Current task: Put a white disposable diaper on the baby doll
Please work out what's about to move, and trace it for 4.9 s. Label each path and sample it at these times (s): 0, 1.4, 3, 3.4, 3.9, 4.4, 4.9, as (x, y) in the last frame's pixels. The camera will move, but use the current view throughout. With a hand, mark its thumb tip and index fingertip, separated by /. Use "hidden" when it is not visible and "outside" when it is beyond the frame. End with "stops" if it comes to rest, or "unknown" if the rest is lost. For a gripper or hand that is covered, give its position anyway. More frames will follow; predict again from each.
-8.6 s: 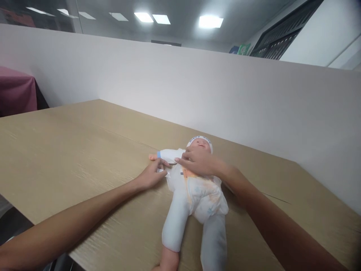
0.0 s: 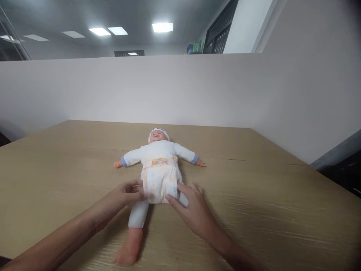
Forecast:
left hand: (151, 194)/(153, 189) (157, 189)/(154, 191) (157, 182)/(160, 181) (157, 181)/(162, 182) (158, 176)/(164, 182) (153, 171)/(156, 185) (153, 172)/(156, 186)
right hand: (168, 195)/(175, 201) (170, 189)/(173, 192) (172, 181)/(170, 182) (173, 183)/(173, 188) (173, 178)/(173, 189) (173, 177)/(176, 190) (173, 179)/(172, 185)

